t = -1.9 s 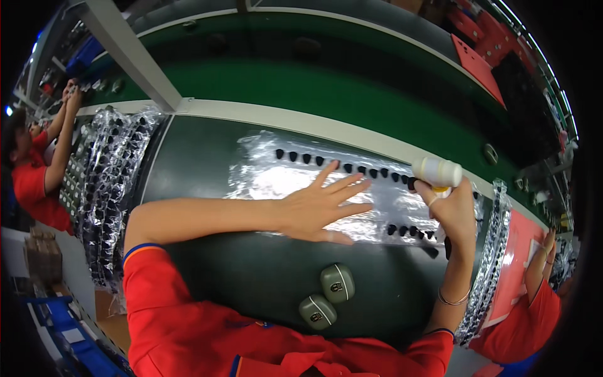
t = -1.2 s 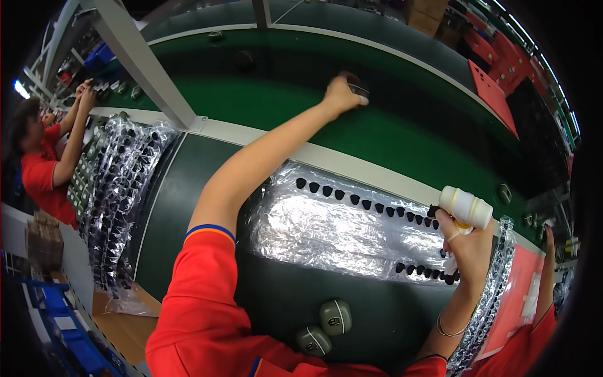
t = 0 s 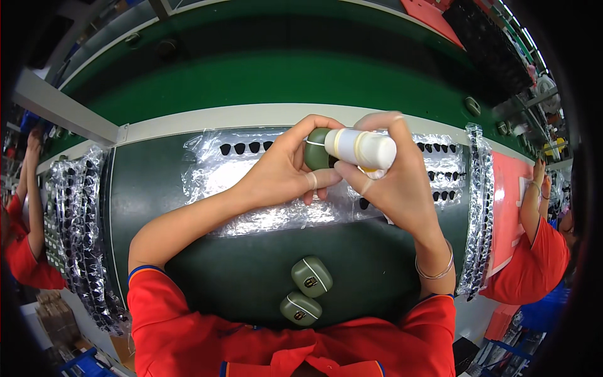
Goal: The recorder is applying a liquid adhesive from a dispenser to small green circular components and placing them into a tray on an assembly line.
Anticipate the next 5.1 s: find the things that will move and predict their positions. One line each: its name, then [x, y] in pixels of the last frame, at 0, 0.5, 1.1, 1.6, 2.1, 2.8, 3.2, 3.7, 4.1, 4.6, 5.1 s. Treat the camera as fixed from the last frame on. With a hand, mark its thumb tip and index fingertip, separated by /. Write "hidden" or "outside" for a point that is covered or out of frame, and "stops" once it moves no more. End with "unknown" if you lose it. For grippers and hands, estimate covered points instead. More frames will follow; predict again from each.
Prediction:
white-headed mallet with black handle: [369, 164] [380, 156] [381, 192] [388, 177] [388, 152] [386, 150] [381, 155] [377, 147] [338, 171] [303, 219] [304, 221]
green earbud case: [322, 149] [313, 147] [274, 64] [331, 65] stops
green earbud case: [168, 49] [168, 49] [168, 49] [168, 49] [203, 49] [337, 147] [308, 148] [312, 131] [272, 57] [325, 59] [325, 59]
left hand: [342, 179]/[343, 132] [341, 168]/[341, 127] [304, 74]/[286, 50] [201, 41]/[178, 34] [247, 58]/[227, 35] [352, 179]/[351, 126] [349, 173]/[350, 125] [342, 160]/[341, 118] [295, 64]/[280, 43] [291, 74]/[281, 50] [298, 79]/[290, 58]
right hand: [348, 166]/[356, 130] [353, 166]/[362, 124] [366, 202]/[377, 186] [369, 187]/[376, 166] [354, 158]/[364, 134] [355, 153]/[368, 127] [354, 159]/[371, 123] [353, 156]/[360, 116] [314, 183]/[319, 144] [291, 227]/[282, 192] [292, 229]/[280, 196]

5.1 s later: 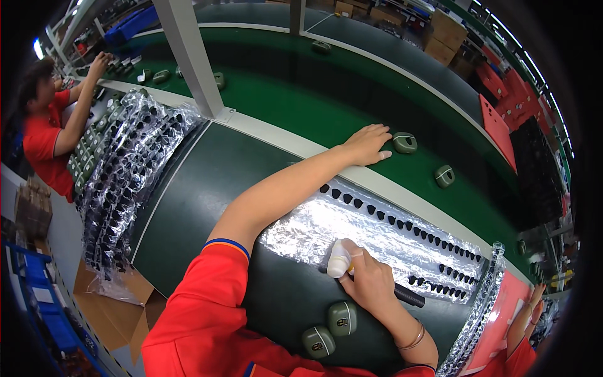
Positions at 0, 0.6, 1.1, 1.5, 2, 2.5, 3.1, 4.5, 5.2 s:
white-headed mallet with black handle: [353, 270] [354, 269] [356, 270] [352, 269] [354, 294] [393, 118] [391, 57] [469, 262] [430, 273]
green earbud case: [321, 47] [321, 47] [321, 47] [321, 47] [321, 47] [321, 47] [364, 60] [383, 158] [392, 237]
left hand: [388, 154]/[388, 133] [392, 161]/[396, 144] unknown
right hand: [339, 273]/[347, 243] [339, 273]/[347, 243] [339, 272]/[348, 244] [336, 275]/[350, 239] [392, 333]/[404, 319] [461, 164]/[448, 165] [400, 59]/[411, 60] [452, 265]/[458, 260] [420, 275]/[424, 269]

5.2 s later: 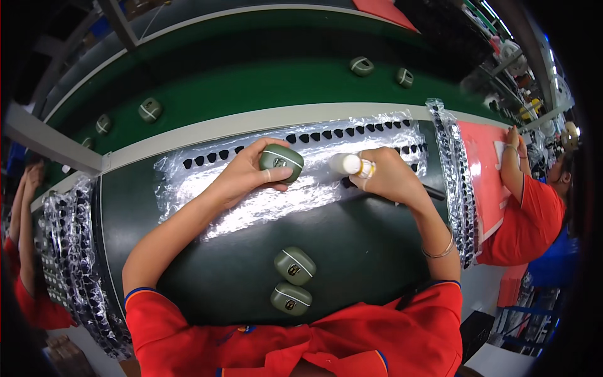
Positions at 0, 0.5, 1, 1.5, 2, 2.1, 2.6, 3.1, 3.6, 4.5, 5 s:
white-headed mallet with black handle: [365, 170] [333, 133] [335, 134] [363, 116] [377, 114] [366, 123] [372, 120] [341, 139] [330, 141] [371, 139] [378, 132]
green earbud case: [281, 164] [297, 142] [285, 135] [288, 123] [284, 70] stops
green earbud case: [150, 109] [150, 109] [150, 109] [150, 109] [183, 91] [186, 90] [285, 110] [310, 145] [292, 129] [283, 78] [283, 78]
green earbud case: [104, 123] [104, 123] [104, 123] [104, 123] [104, 123] [104, 123] [104, 123] [104, 123] [104, 123] [163, 96] [297, 125]
left hand: [289, 168]/[289, 145] [311, 165]/[305, 118] [309, 158]/[301, 118] [306, 139]/[299, 106] [228, 73]/[205, 58] [208, 86]/[176, 75] [289, 132]/[288, 96] [325, 170]/[318, 128] [314, 150]/[308, 114] [179, 90]/[158, 82] [316, 147]/[310, 100]
right hand: [354, 178]/[357, 170] [313, 140]/[310, 121] [320, 145]/[320, 105] [341, 119]/[346, 90] [361, 127]/[365, 119] [350, 137]/[361, 130] [354, 137]/[353, 124] [324, 148]/[329, 127] [319, 156]/[318, 127] [365, 150]/[371, 134] [351, 140]/[353, 127]

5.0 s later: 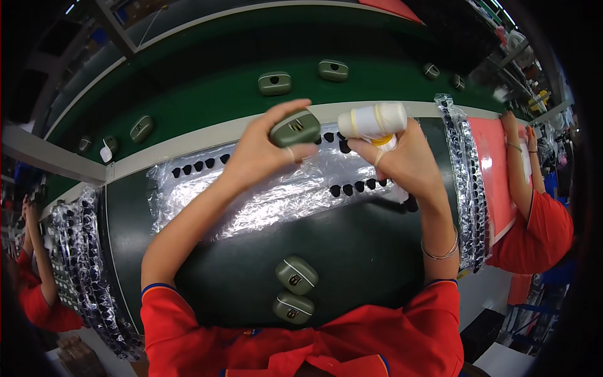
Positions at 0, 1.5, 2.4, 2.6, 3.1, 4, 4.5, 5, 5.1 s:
white-headed mallet with black handle: [380, 136] [401, 132] [374, 146] [374, 147] [368, 156] [407, 152] [421, 135] [405, 128] [405, 133]
green earbud case: [295, 129] [250, 88] [320, 78] stops
green earbud case: [141, 128] [141, 128] [324, 155] [322, 156] [316, 163] [298, 154] [260, 92] [280, 74] [280, 74]
green earbud case: [109, 147] [109, 147] [109, 147] [109, 147] [109, 147] [109, 147] [109, 147] [191, 101] [204, 92]
left hand: [313, 153]/[307, 103] [248, 92]/[229, 73] [331, 175]/[328, 132] [334, 179]/[330, 134] [340, 184]/[334, 134] [330, 172]/[323, 129] [286, 104]/[273, 79] [201, 100]/[170, 93] [203, 103]/[186, 81]
right hand: [350, 145]/[353, 131] [373, 136]/[377, 119] [350, 156]/[350, 134] [344, 157]/[346, 130] [341, 163]/[346, 129] [388, 159]/[401, 100] [400, 134]/[410, 99] [391, 139]/[400, 134] [393, 151]/[404, 140]

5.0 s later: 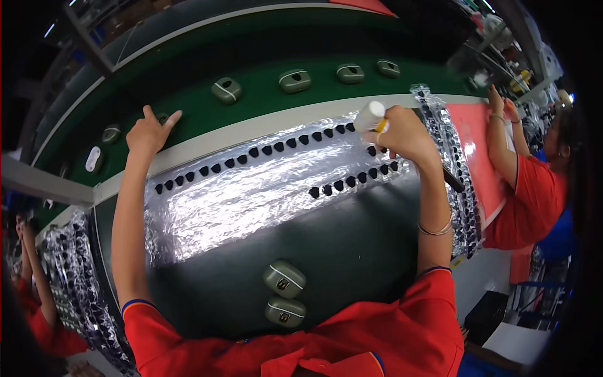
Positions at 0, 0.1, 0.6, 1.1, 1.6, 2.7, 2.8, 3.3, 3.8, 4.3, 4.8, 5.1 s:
white-headed mallet with black handle: [380, 124] [380, 130] [363, 121] [331, 169] [325, 172] [392, 137] [391, 138] [351, 146] [329, 165] [337, 162] [420, 136] [406, 138]
green earbud case: [164, 121] [173, 111] [274, 138] [290, 176] [284, 171] [330, 79] stops
green earbud case: [111, 134] [111, 134] [111, 134] [111, 134] [111, 134] [111, 134] [148, 109] [270, 152] [266, 174] [253, 157] [228, 103] [228, 103]
green earbud case: [94, 159] [94, 159] [94, 159] [94, 159] [94, 159] [94, 159] [94, 159] [94, 159] [94, 159] [94, 159] [158, 118] [178, 118]
left hand: [177, 117]/[147, 112] [179, 119]/[161, 98] [273, 163]/[267, 117] [307, 200]/[308, 150] [308, 193]/[301, 149] [143, 130]/[143, 98] [146, 124]/[142, 96] [301, 172]/[284, 125] [307, 189]/[297, 144] [291, 164]/[281, 125] [178, 116]/[164, 89] [178, 97]/[180, 99]
right hand: [366, 137]/[375, 131] [370, 149]/[380, 137] [351, 138]/[350, 122] [314, 179]/[312, 155] [310, 177]/[311, 146] [382, 148]/[389, 136] [383, 148]/[390, 138] [321, 152]/[322, 126] [308, 174]/[309, 138] [319, 173]/[315, 139] [399, 144]/[407, 136] [393, 147]/[400, 141]

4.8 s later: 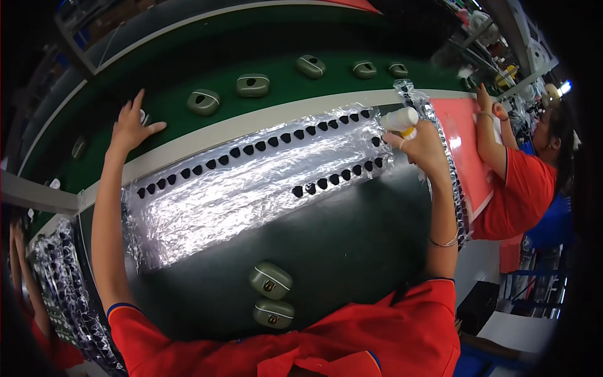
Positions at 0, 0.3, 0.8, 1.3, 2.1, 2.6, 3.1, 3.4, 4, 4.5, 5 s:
white-headed mallet with black handle: [405, 131] [391, 133] [339, 136] [312, 162] [382, 141] [399, 133] [381, 124] [322, 159] [320, 158] [325, 161] [307, 169]
green earbud case: [142, 118] [162, 117] [261, 155] [248, 169] [195, 110] [212, 105] stops
green earbud case: [78, 148] [78, 148] [78, 148] [78, 148] [78, 148] [126, 113] [257, 142] [261, 163] [251, 165] [254, 166] [240, 166]
left hand: [163, 116]/[148, 88] [162, 96]/[165, 98] [285, 177]/[278, 126] [290, 183]/[283, 143] [201, 108]/[186, 87] [134, 114]/[122, 105] [284, 168]/[270, 124] [301, 182]/[290, 138] [299, 183]/[289, 140] [298, 183]/[293, 135] [291, 176]/[288, 137]
right hand: [385, 139]/[392, 131] [379, 142]/[385, 137] [307, 146]/[310, 122] [289, 170]/[294, 137] [358, 145]/[362, 126] [384, 140]/[390, 136] [348, 131]/[349, 116] [299, 167]/[300, 137] [295, 168]/[297, 134] [295, 169]/[300, 133] [294, 178]/[296, 143]

